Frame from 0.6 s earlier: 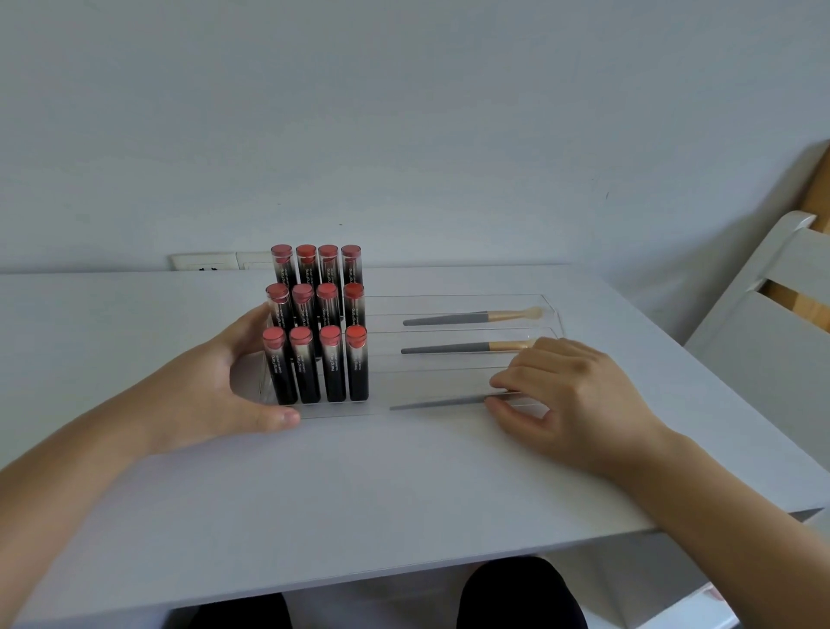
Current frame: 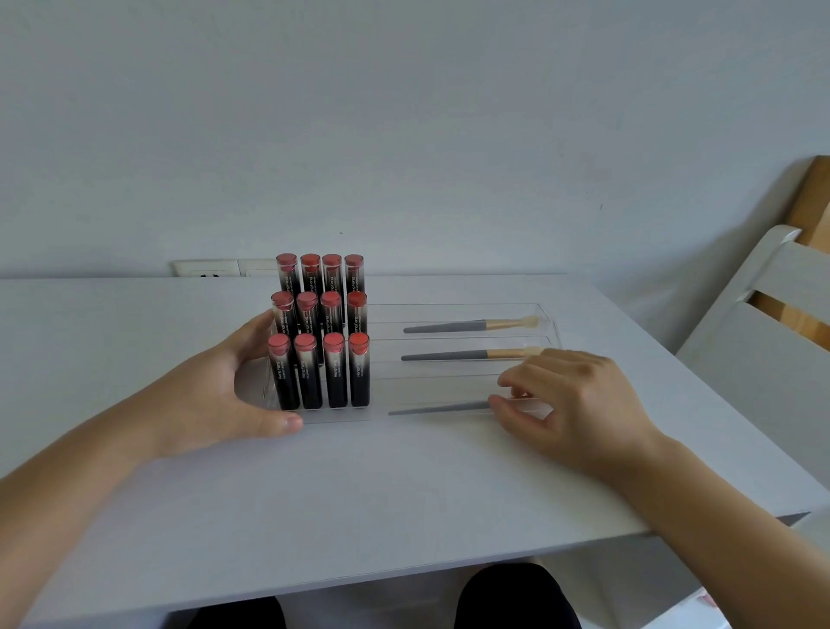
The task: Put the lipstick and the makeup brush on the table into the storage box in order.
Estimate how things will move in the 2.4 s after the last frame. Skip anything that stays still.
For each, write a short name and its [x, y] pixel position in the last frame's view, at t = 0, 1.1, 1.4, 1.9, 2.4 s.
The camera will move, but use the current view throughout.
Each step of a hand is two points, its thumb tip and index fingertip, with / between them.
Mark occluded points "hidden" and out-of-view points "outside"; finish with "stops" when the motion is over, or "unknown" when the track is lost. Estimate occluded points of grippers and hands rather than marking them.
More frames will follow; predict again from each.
right hand: [500, 386]/[514, 388] [496, 357]/[502, 351] [494, 320]/[496, 304] [491, 327]/[496, 326] [546, 316]/[545, 309]

